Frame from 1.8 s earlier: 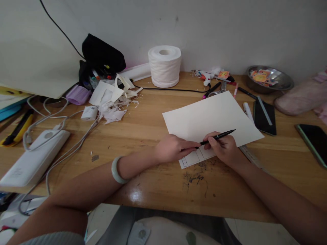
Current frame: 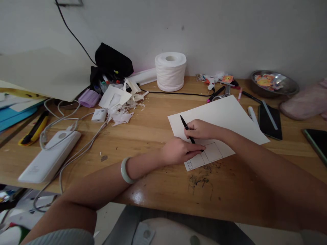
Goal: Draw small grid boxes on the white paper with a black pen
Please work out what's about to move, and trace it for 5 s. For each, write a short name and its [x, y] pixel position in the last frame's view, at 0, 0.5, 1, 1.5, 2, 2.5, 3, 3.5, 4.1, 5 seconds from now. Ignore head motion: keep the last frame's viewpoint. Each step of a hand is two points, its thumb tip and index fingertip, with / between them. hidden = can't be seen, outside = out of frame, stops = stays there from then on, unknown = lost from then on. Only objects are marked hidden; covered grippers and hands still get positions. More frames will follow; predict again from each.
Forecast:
black dual-tip pen: [188, 129] [187, 131] [189, 130] [221, 123] [239, 142] [235, 143] [235, 144] [234, 145] [229, 161] [224, 158]
left hand: [199, 153]/[204, 150] [199, 152]/[204, 149] [199, 152]/[204, 149] [198, 148]/[201, 144] [199, 152]/[204, 149] [199, 154]/[205, 150] stops
right hand: [186, 134]/[194, 137] [186, 136]/[195, 137] [187, 134]/[195, 135] [216, 122]/[215, 129] [231, 138]/[227, 145] [227, 141]/[223, 148] [227, 143]/[224, 150] [227, 143]/[223, 151] [217, 160]/[213, 160] [216, 158]/[210, 159]

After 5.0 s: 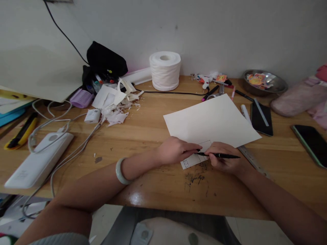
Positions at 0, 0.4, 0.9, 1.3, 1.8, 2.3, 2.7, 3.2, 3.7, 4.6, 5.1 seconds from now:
black dual-tip pen: [218, 155] [218, 144] [218, 144] [218, 144] [217, 143] [220, 138] [200, 129] [201, 129] [209, 127] [201, 178] [197, 174]
right hand: [210, 155]/[205, 156] [212, 145]/[207, 146] [211, 145]/[206, 146] [211, 145]/[206, 146] [210, 144]/[205, 146] [212, 138]/[208, 142] [195, 131]/[195, 138] [195, 130]/[195, 137] [206, 127]/[205, 135] [196, 171]/[193, 169] [196, 169]/[191, 167]

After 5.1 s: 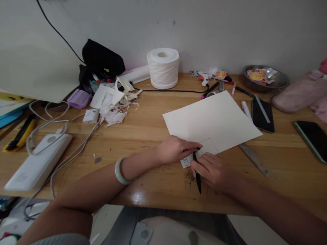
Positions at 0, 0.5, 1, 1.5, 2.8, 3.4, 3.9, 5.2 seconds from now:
black dual-tip pen: [197, 173] [200, 173] [211, 183] [215, 186] [213, 180] [206, 175] [209, 173] [220, 142]
right hand: [196, 167]/[192, 166] [197, 168]/[194, 167] [202, 173]/[199, 174] [201, 179]/[200, 178] [202, 174]/[200, 173] [199, 170]/[197, 170] [201, 169]/[199, 169] [212, 140]/[209, 147]

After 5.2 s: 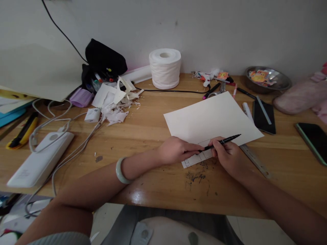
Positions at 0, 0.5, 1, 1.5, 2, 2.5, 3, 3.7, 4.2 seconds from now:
black dual-tip pen: [221, 143] [219, 157] [216, 163] [214, 165] [204, 174] [219, 182] [217, 184] [224, 144] [224, 146]
small black pen cap: hidden hidden [200, 151] [200, 151] [200, 151] [199, 150] [200, 152] [196, 145] [198, 150]
left hand: [197, 153]/[203, 149] [197, 153]/[203, 150] [197, 153]/[203, 149] [197, 153]/[203, 149] [197, 153]/[203, 149] [197, 152]/[202, 148] [197, 155]/[203, 151] [193, 146]/[198, 141] [196, 152]/[202, 149]
right hand: [213, 141]/[210, 148] [210, 156]/[206, 156] [208, 160]/[204, 161] [206, 162]/[202, 163] [199, 168]/[196, 168] [209, 172]/[206, 178] [209, 174]/[205, 179] [218, 142]/[213, 147] [217, 145]/[214, 152]

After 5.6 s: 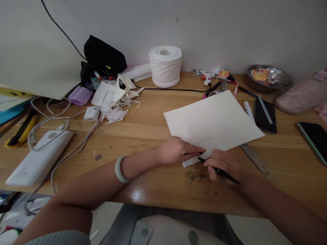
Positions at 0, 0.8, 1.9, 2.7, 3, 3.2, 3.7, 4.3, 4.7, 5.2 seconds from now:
black dual-tip pen: [219, 171] [215, 173] [222, 145] [205, 128] [192, 130] [191, 131] [192, 130] [175, 123] stops
small black pen cap: [201, 153] [201, 152] [201, 153] [202, 153] [202, 153] [202, 153] [202, 153] [194, 140] [190, 138] [191, 138]
left hand: [198, 155]/[204, 151] [198, 155]/[204, 151] [197, 155]/[205, 151] [198, 155]/[205, 151] [197, 155]/[204, 152] [197, 155]/[204, 152] [197, 155]/[204, 152] [192, 143]/[194, 138] [191, 142]/[190, 137] [191, 143]/[191, 139]
right hand: [208, 164]/[204, 169] [205, 167]/[203, 170] [214, 143]/[211, 150] [200, 129]/[201, 136] [188, 132]/[191, 139] [188, 134]/[191, 141] [189, 134]/[193, 141] [219, 111]/[222, 112] [253, 107]/[274, 108] [253, 105]/[274, 107]

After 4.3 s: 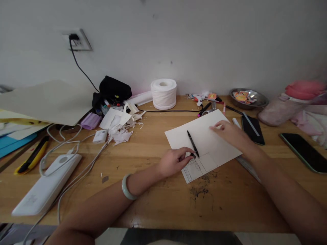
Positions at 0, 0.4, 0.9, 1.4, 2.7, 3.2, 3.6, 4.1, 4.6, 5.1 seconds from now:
translucent hot glue stick: [251, 124] [249, 119] [248, 120] [243, 123] stops
right hand: [211, 128]/[215, 128] [240, 122]/[257, 122] [240, 121]/[257, 121] unknown

